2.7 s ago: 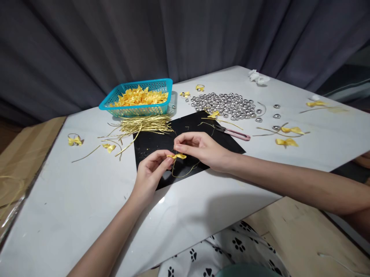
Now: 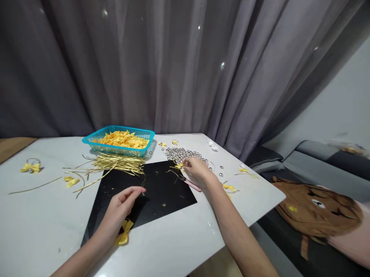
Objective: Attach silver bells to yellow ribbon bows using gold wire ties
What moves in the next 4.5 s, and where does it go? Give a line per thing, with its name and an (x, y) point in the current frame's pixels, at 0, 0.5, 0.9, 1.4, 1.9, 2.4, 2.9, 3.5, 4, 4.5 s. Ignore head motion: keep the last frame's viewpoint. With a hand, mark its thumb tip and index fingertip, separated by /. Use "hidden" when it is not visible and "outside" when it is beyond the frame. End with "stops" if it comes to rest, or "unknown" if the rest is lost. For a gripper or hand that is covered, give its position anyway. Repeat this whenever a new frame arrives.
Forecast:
yellow ribbon bow: (124, 233) (124, 233) (124, 233) (124, 233) (124, 233) (124, 233) (132, 217) (136, 194) (138, 191) (140, 195)
silver bell: hidden hidden (156, 173) (146, 184) (144, 188) (144, 191) (148, 174) (158, 163) (152, 171) (153, 177)
left hand: (143, 186)/(145, 191) (143, 186)/(146, 191) (144, 189)/(146, 193) (142, 189)/(146, 194) (142, 189)/(146, 194) (145, 190)/(148, 195) (143, 194)/(146, 199) (137, 188)/(143, 184) (144, 199)/(140, 186) (146, 202)/(141, 190)
right hand: (186, 166)/(183, 165) (187, 164)/(184, 163) (157, 170)/(155, 168) (147, 180)/(149, 172) (144, 186)/(146, 176) (142, 188)/(143, 186) (148, 167)/(148, 168) (162, 146)/(164, 149) (152, 157)/(155, 159) (156, 156)/(159, 159)

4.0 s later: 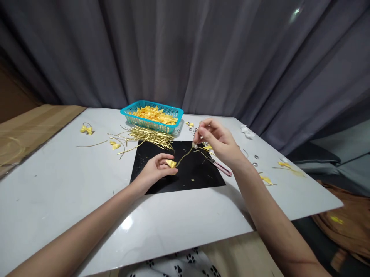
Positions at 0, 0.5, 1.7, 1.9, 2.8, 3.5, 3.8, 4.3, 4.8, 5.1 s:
yellow ribbon bow: (171, 163) (173, 167) (175, 159) (179, 164) (170, 161) (175, 162) (176, 165) (175, 162) (181, 169) (182, 169)
gold wire tie: (186, 155) (185, 158) (191, 157) (193, 161) (187, 157) (189, 160) (188, 165) (188, 159) (194, 160) (192, 165)
silver bell: (194, 145) (193, 151) (180, 163) (182, 167) (175, 162) (180, 166) (178, 171) (176, 165) (183, 171) (182, 173)
left hand: (179, 171)/(174, 159) (180, 174)/(175, 163) (179, 163)/(175, 162) (181, 166)/(176, 164) (173, 158)/(172, 157) (175, 158)/(170, 162) (176, 161)/(171, 165) (176, 163)/(171, 165) (182, 168)/(175, 170) (182, 168)/(175, 169)
right hand: (198, 129)/(198, 133) (200, 129)/(200, 133) (206, 130)/(206, 132) (205, 132)/(203, 133) (196, 135)/(197, 138) (203, 132)/(203, 135) (198, 137)/(198, 139) (204, 134)/(204, 136) (205, 135)/(205, 132) (196, 145)/(196, 145)

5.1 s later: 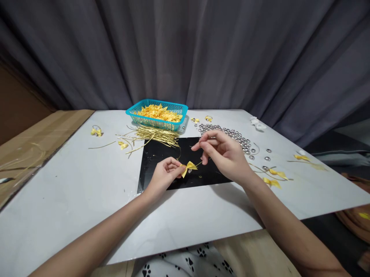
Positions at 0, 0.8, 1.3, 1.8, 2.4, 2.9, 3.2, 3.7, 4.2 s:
yellow ribbon bow: (189, 167) (182, 159) stops
silver bell: (190, 171) (182, 162) (182, 162) (183, 163) (182, 163) (184, 161) (183, 161) hidden hidden
left hand: (189, 166)/(182, 168) (180, 157)/(177, 160) (180, 158)/(178, 160) (180, 158)/(177, 160) (181, 158)/(178, 161) (181, 157)/(180, 160) (179, 158)/(180, 162) (178, 164)/(183, 161) (179, 167)/(187, 166)
right hand: (202, 143)/(202, 143) (190, 157)/(186, 158) (191, 158)/(186, 158) (190, 159)/(185, 158) (191, 159)/(186, 159) (192, 159)/(187, 159) (192, 162)/(185, 161) (187, 163)/(180, 159) (185, 164)/(183, 161)

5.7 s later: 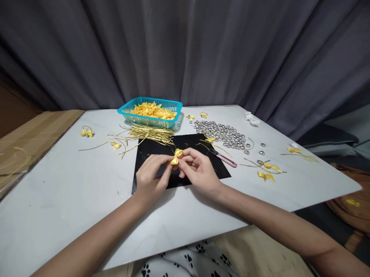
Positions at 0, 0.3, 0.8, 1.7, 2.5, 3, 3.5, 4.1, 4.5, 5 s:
yellow ribbon bow: (176, 157) (174, 155) (175, 163) (185, 164) (179, 165) (181, 165) (181, 166) (173, 160) (177, 162) (174, 159)
gold wire tie: hidden (179, 163) (181, 168) (176, 151) (175, 149) (188, 155) (191, 156) (181, 149) (173, 165) (183, 159)
silver bell: hidden (183, 168) (184, 173) (181, 174) hidden hidden hidden (172, 166) (176, 160) (172, 162)
left hand: (171, 162)/(175, 160) (174, 159)/(171, 159) (178, 163)/(176, 163) (178, 168)/(186, 165) (176, 168)/(180, 169) (177, 169)/(179, 173) (178, 167)/(176, 170) (176, 157)/(172, 157) (176, 157)/(177, 158) (174, 154)/(174, 157)
right hand: (173, 161)/(177, 160) (180, 151)/(182, 152) (176, 158)/(177, 159) (179, 152)/(179, 153) (175, 156)/(176, 158) (195, 134)/(197, 137) (197, 136)/(199, 136) (180, 149)/(183, 153) (180, 151)/(181, 154) (189, 140)/(191, 143)

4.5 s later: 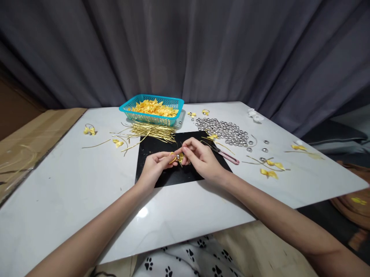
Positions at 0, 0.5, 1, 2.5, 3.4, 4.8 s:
gold wire tie: (175, 162) (185, 156) (191, 148) (177, 146) (190, 160) (177, 146)
right hand: (182, 148)/(183, 151) (191, 137)/(193, 140) (205, 124)/(208, 127) (175, 163)/(181, 160) (184, 146)/(181, 153) (177, 158)/(178, 162)

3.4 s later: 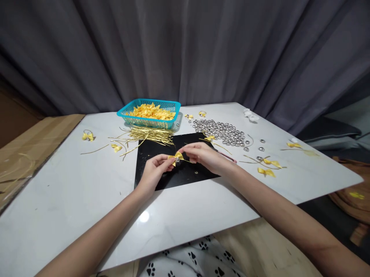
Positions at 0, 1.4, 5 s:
yellow ribbon bow: (176, 158) (172, 161) (175, 172)
gold wire tie: (188, 162) (175, 149) (184, 161)
silver bell: (177, 161) (174, 163) (175, 175)
right hand: (181, 148)/(178, 155) (175, 161)/(177, 164) (179, 143)/(177, 145)

